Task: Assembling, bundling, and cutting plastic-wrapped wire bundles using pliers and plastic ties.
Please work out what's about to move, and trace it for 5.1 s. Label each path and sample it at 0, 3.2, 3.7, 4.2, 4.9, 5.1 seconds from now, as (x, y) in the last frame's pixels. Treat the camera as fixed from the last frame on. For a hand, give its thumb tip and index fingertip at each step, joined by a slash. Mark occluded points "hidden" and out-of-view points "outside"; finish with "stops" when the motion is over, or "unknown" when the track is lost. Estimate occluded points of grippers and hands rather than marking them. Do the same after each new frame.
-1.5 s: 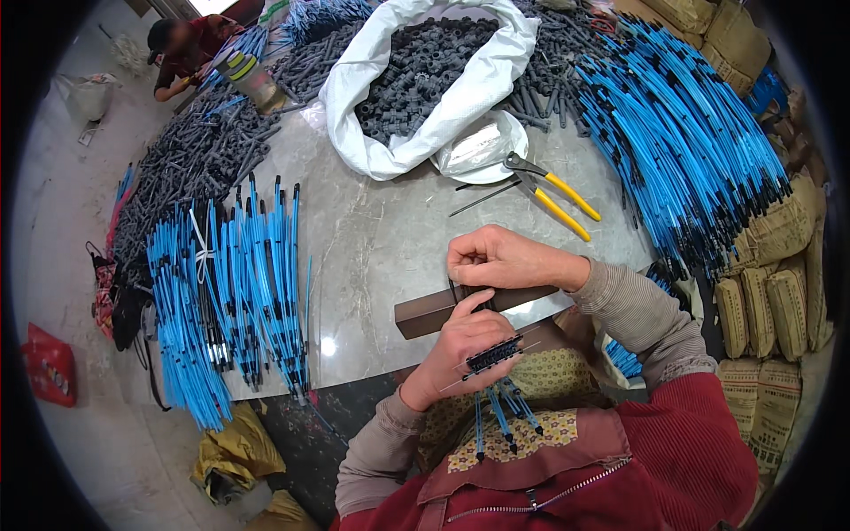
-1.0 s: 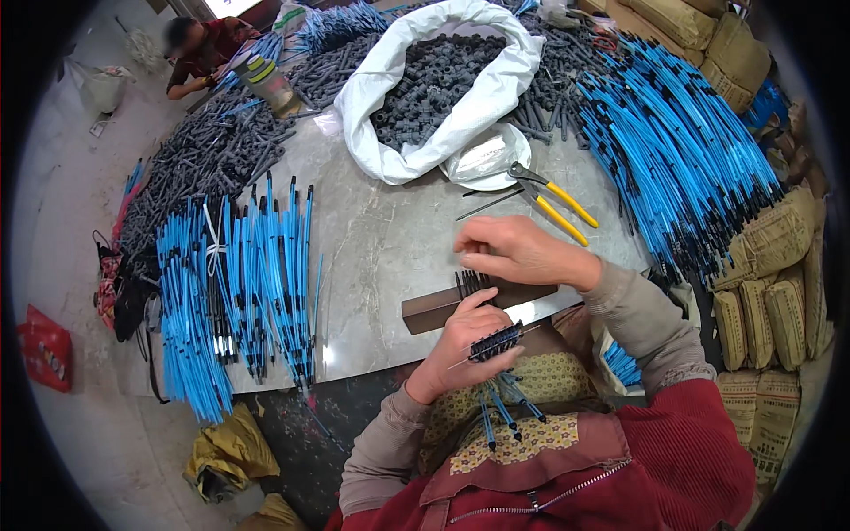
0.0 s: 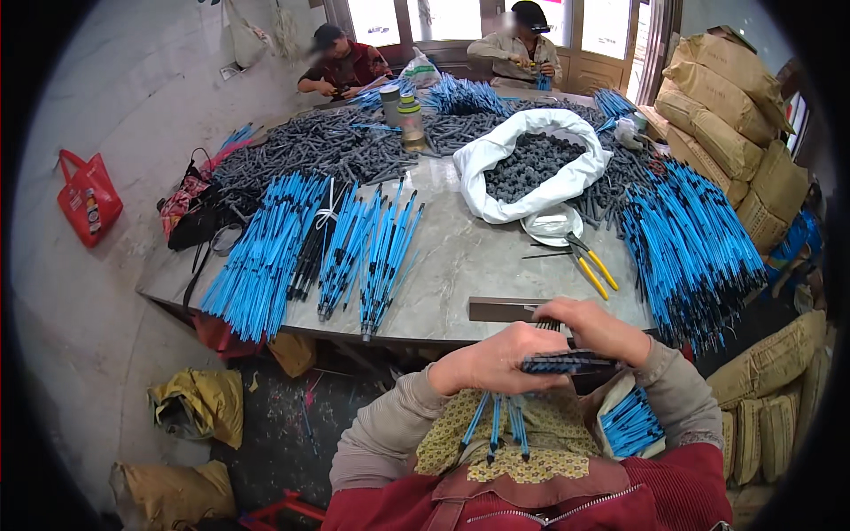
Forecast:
bundle of blue and black ribs threaded with wire: (555, 364) (549, 409) (523, 418) (535, 415) (539, 405) (544, 401)
left hand: (558, 381)/(567, 364) (561, 424)/(557, 420) (543, 429)/(550, 426) (546, 432)/(550, 423) (550, 421)/(547, 377) (531, 406)/(528, 374)

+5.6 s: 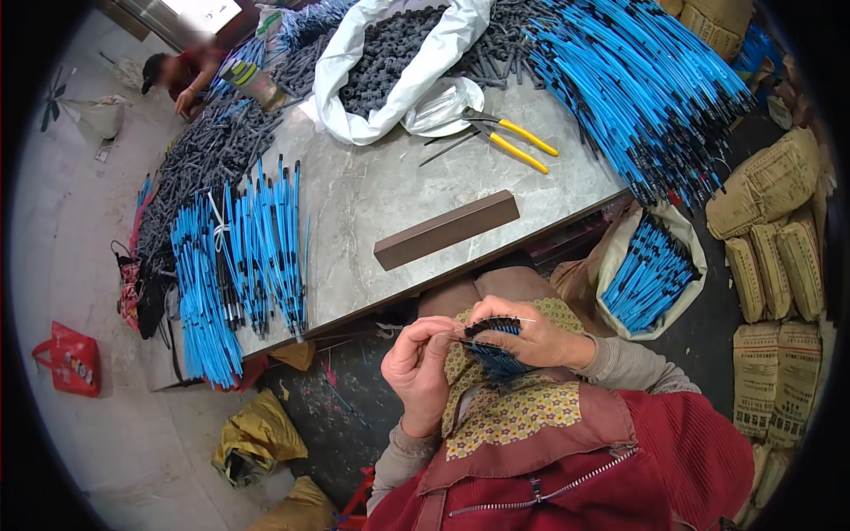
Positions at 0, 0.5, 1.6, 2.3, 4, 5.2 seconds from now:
bundle of blue and black ribs threaded with wire: (495, 345) (498, 332) (504, 307) (496, 303) (491, 335) (486, 334)
left hand: (448, 334)/(447, 332) (487, 337)/(467, 315) (400, 152)/(398, 144) (379, 86)/(368, 77) (427, 302)/(421, 272) (422, 303)/(416, 272)
right hand: (478, 340)/(470, 328) (478, 327)/(476, 314) (491, 294)/(482, 291) (481, 294)/(474, 280) (470, 334)/(462, 315) (463, 326)/(461, 305)

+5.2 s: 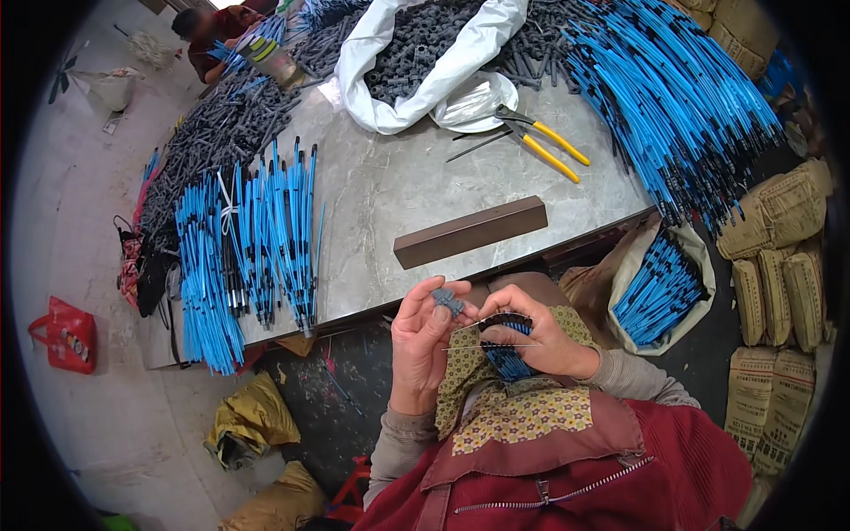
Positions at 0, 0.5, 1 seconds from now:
small gray plastic hub: (448, 301) (458, 302) (466, 302)
left hand: (444, 310)/(438, 276) (453, 315)/(452, 283) (462, 314)/(458, 281)
right hand: (484, 335)/(483, 314) (482, 338)/(477, 301) (483, 333)/(478, 296)

